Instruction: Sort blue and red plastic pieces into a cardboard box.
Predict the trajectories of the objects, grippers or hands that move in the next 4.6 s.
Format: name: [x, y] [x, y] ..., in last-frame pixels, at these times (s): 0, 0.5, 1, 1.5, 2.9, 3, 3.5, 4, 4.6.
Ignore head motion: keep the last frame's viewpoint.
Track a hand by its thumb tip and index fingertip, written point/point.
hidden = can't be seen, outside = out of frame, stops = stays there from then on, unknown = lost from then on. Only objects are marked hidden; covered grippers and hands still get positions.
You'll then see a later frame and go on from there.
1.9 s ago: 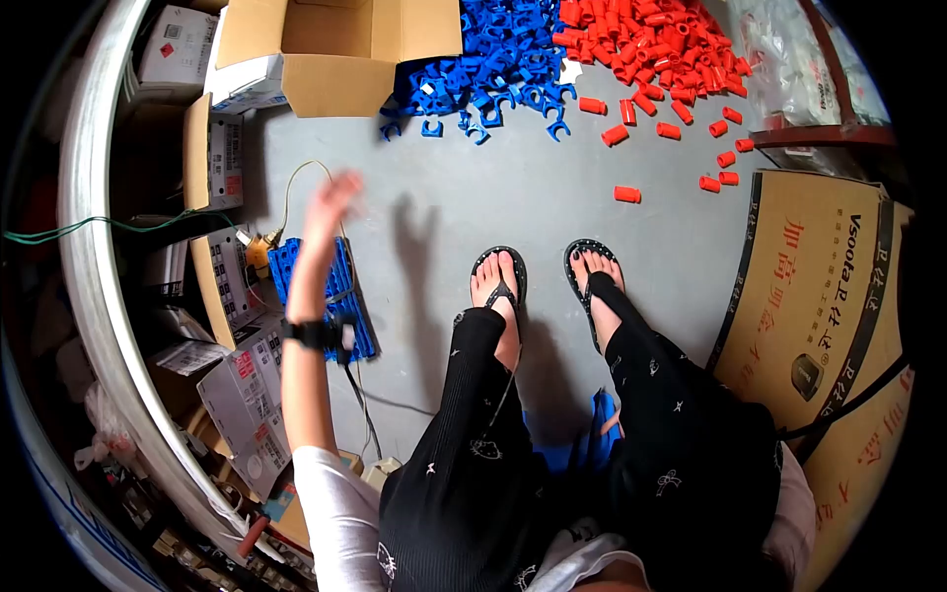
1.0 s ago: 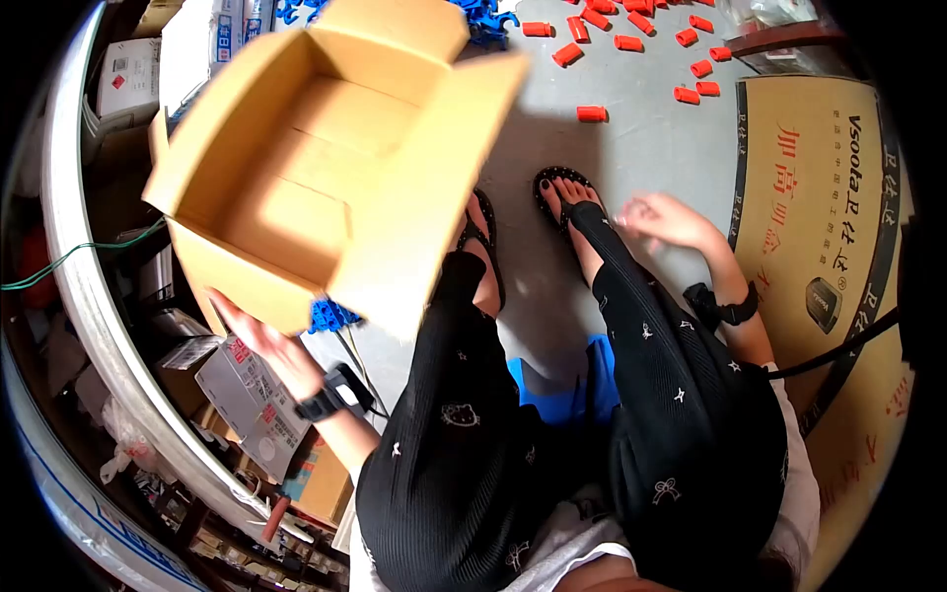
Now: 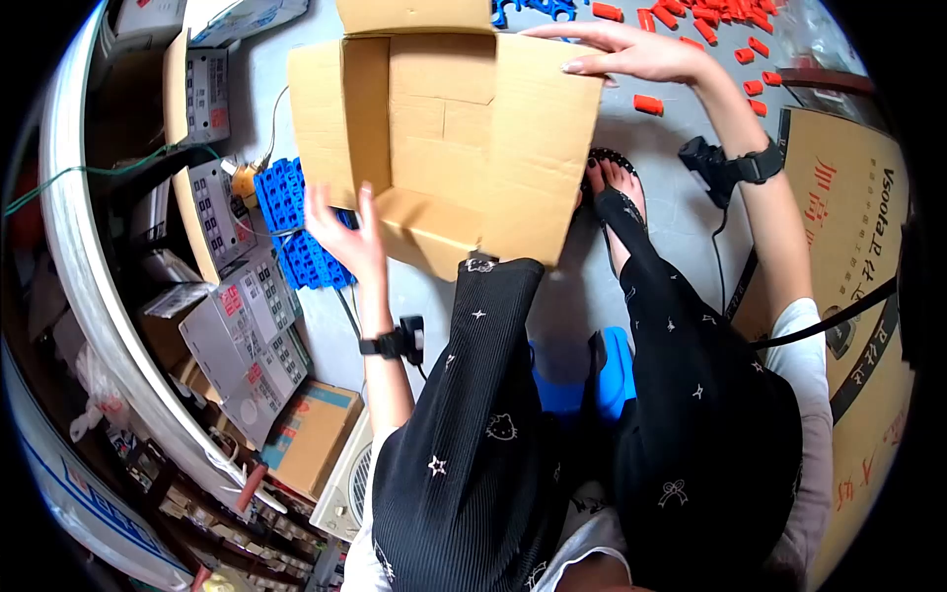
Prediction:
open brown cardboard box: [436, 141] [446, 141] [410, 178] [393, 182] stops
blue plastic pipe clip: [562, 9] [562, 9] [562, 9] [571, 33] [549, 51] [521, 72] [475, 111] [484, 114] [500, 123]
blue plastic pipe clip: [564, 12] [564, 12] [564, 12] [564, 12] [564, 12] [564, 12] [566, 26] [568, 39] [506, 110]
left hand: [373, 186]/[329, 179] [354, 196]/[357, 211] [333, 248]/[326, 257] [362, 283]/[367, 312] [490, 93]/[491, 81] [475, 79]/[491, 71] [452, 88]/[472, 84] [465, 95]/[489, 96] [478, 107]/[496, 99]
right hand: [566, 68]/[526, 34] [577, 66]/[538, 37] [497, 66]/[488, 38] [581, 40]/[568, 19] [539, 72]/[546, 58] [519, 93]/[525, 76] [541, 31]/[538, 11] [562, 40]/[564, 18] [506, 107]/[517, 96]

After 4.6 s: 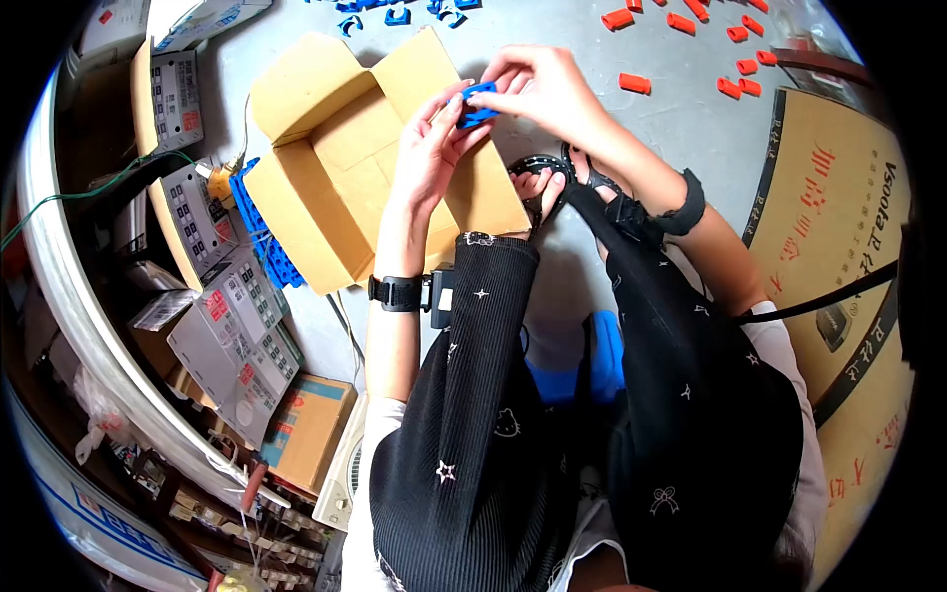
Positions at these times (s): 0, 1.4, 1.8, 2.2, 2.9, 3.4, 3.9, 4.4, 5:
blue plastic pipe clip: [471, 114] [436, 155] [447, 169] [444, 168] [398, 210] [444, 216] stops
blue plastic pipe clip: [479, 96] [442, 148] [451, 163] [448, 162] [399, 206] [444, 213] stops
left hand: [449, 94]/[470, 83] [422, 135]/[448, 115] [422, 145]/[450, 124] [437, 156]/[443, 132] [396, 193]/[396, 183] [446, 205]/[432, 199] [444, 211]/[434, 209] stops
right hand: [479, 92]/[491, 80] [458, 161]/[454, 125] [457, 180]/[440, 139] [458, 176]/[441, 139] [443, 193]/[433, 148] [483, 85]/[480, 65] outside outside [535, 7]/outside

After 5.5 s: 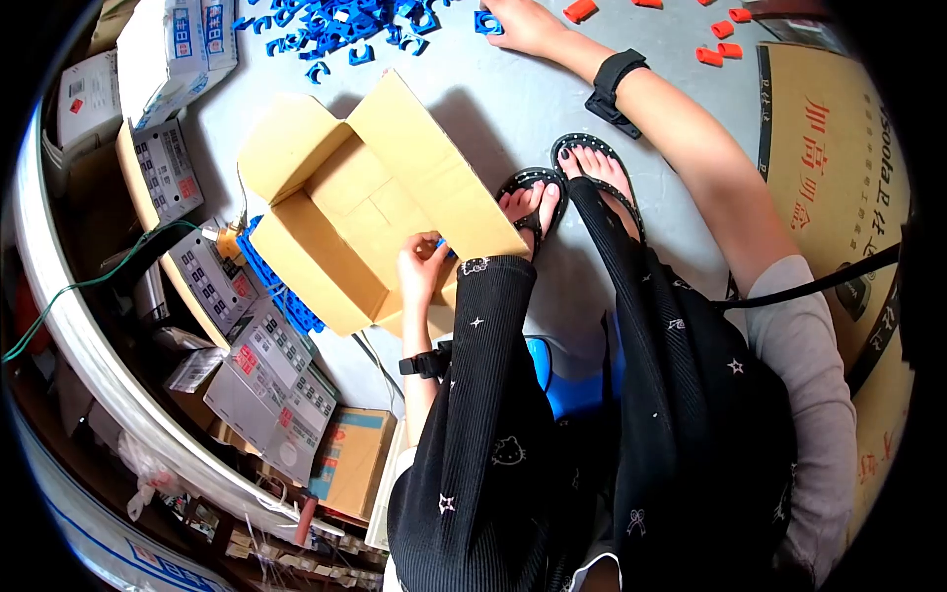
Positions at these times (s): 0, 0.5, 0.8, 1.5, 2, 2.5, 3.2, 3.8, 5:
pair of blue plastic pipe clips: [488, 22] [400, 160] [383, 235] [424, 262] [430, 258] [429, 261] [432, 257] [433, 255] [436, 248]
left hand: [445, 240]/[436, 236] [376, 205]/[361, 183] [393, 217]/[379, 195] [431, 248]/[427, 241] [438, 252]/[420, 248] [424, 259]/[417, 252] [432, 255]/[433, 233] [427, 251]/[435, 229] [414, 212]/[406, 189]
right hand: [492, 36]/[489, 8] [427, 169]/[398, 125] [408, 243]/[376, 207] [424, 239]/[400, 214] [421, 231]/[404, 208] [426, 225]/[411, 204] [438, 219]/[430, 198] [458, 144]/[452, 127] [507, 57]/[506, 44]

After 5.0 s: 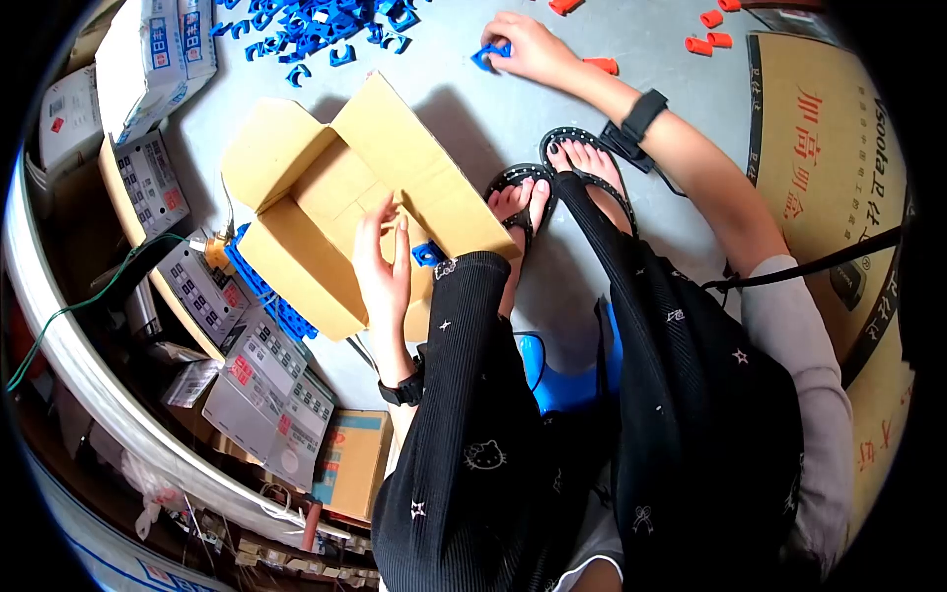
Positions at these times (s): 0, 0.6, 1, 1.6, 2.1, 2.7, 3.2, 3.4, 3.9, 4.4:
blue plastic pipe clip: [485, 61] [525, 129] [525, 129] [519, 132] [456, 165] [436, 163] [448, 206] [436, 206] [431, 200] [428, 203]
blue plastic pipe clip: [500, 50] [558, 95] [545, 133] [531, 126] [470, 151] [479, 156] [469, 187] [465, 187] [450, 183] [442, 186]
left hand: [402, 216]/[393, 193] [433, 213]/[427, 189] [441, 208]/[435, 183] [447, 203]/[442, 176] [484, 168]/[454, 123] [433, 170]/[425, 152] [435, 181]/[442, 164] [420, 178]/[428, 163] [418, 172]/[429, 159] [428, 175]/[428, 156]
right hand: [492, 52]/[491, 39] [558, 105]/[552, 78] [541, 131]/[524, 112] [535, 132]/[524, 111] [483, 175]/[467, 133] [476, 175]/[468, 138] [471, 206]/[451, 168] [473, 201]/[454, 175] [468, 195]/[456, 176] [469, 204]/[457, 191]

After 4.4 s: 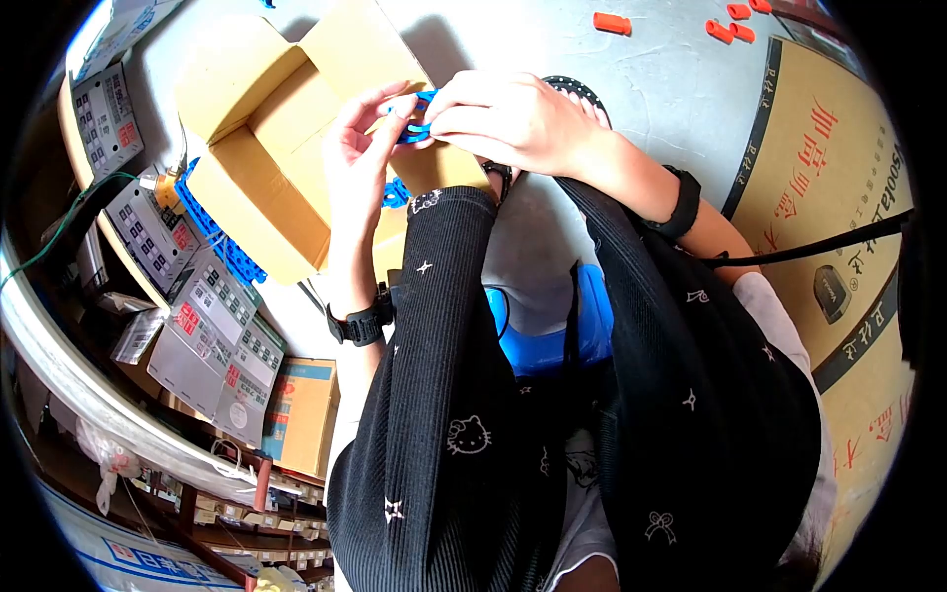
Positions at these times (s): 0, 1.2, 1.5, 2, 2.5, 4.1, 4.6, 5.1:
blue plastic pipe clip: [407, 121] [331, 187] [323, 209] [351, 217] [357, 218] [358, 214] [363, 210] [368, 206]
blue plastic pipe clip: [422, 112] [351, 174] [325, 208] [348, 219] [354, 220] [357, 215] [362, 210] [368, 206]
left hand: [406, 100]/[408, 81] [398, 151]/[379, 98] [369, 162]/[365, 136] [358, 201]/[356, 192] [366, 204]/[358, 200] [364, 210]/[354, 195] unknown
right hand: [450, 137]/[438, 121] [416, 167]/[382, 113] [401, 175]/[365, 137] [415, 140]/[386, 112] [414, 142]/[394, 120] [467, 30]/[451, 3] unknown

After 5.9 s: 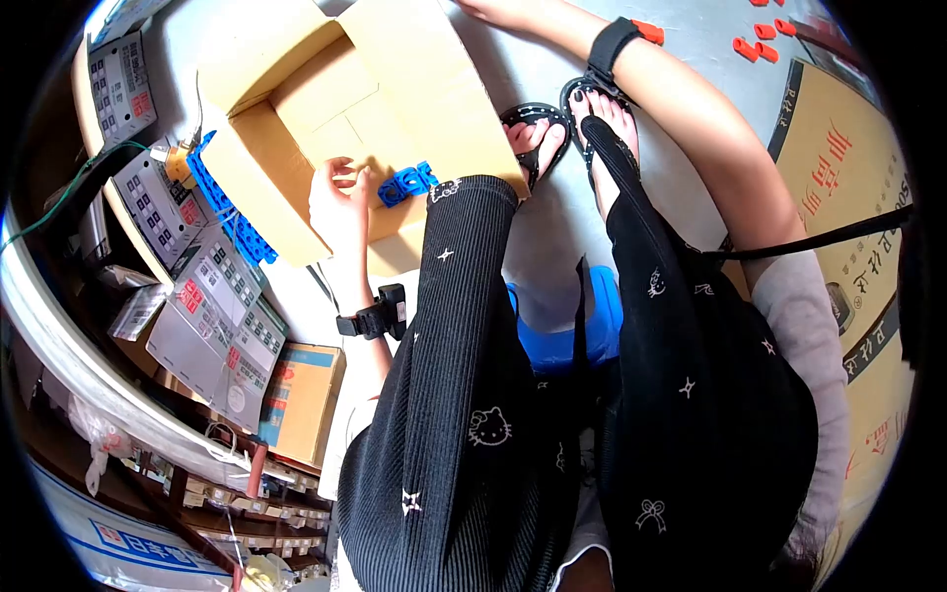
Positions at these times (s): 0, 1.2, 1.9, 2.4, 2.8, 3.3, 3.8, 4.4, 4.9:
blue plastic pipe clip: hidden [419, 109] [416, 113] [397, 117] [402, 104] [414, 115] [422, 94] [402, 130] [358, 203]
blue plastic pipe clip: hidden [461, 37] [429, 100] [418, 92] [423, 97] [430, 110] [430, 90] [406, 128] [359, 201]
left hand: [361, 168]/[349, 162] [397, 86]/[416, 85] [385, 85]/[401, 65] [388, 88]/[390, 75] [416, 96]/[402, 76] [433, 113]/[405, 81] [398, 101]/[390, 82] [398, 128]/[382, 111] [355, 197]/[357, 184]
right hand: outside [472, 68]/outside [426, 79]/[414, 36] [425, 121]/[403, 65] [429, 121]/[409, 66] [433, 136]/[401, 86] [437, 110]/[420, 54] [431, 149]/[402, 100] [436, 138]/[408, 97]

